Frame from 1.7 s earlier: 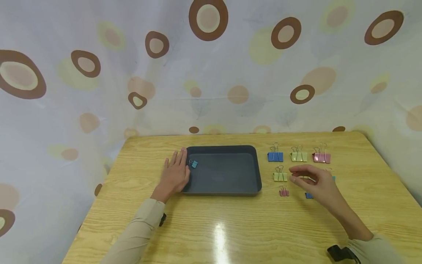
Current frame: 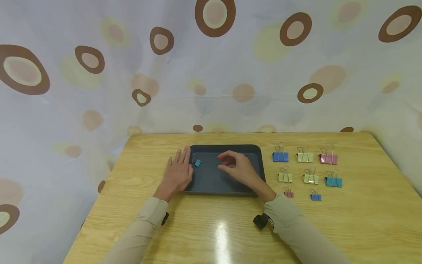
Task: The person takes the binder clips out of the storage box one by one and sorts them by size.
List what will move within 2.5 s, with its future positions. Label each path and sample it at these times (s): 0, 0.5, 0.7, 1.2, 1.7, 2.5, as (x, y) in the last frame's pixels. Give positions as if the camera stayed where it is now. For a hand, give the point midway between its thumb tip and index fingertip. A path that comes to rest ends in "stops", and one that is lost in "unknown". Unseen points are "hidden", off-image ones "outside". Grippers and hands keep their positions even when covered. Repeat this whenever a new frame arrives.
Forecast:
small teal binder clip: (198, 163) (198, 163) (198, 163) (198, 163) (198, 163) (207, 163)
right hand: (223, 162) (210, 160) (208, 160) (203, 161) (204, 162) (213, 161)

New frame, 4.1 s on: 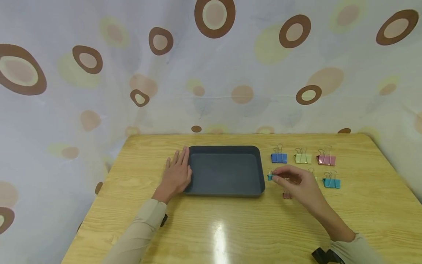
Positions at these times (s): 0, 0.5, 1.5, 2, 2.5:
small teal binder clip: (270, 177) (299, 187) (334, 199) stops
right hand: (275, 174) (303, 184) (337, 197) stops

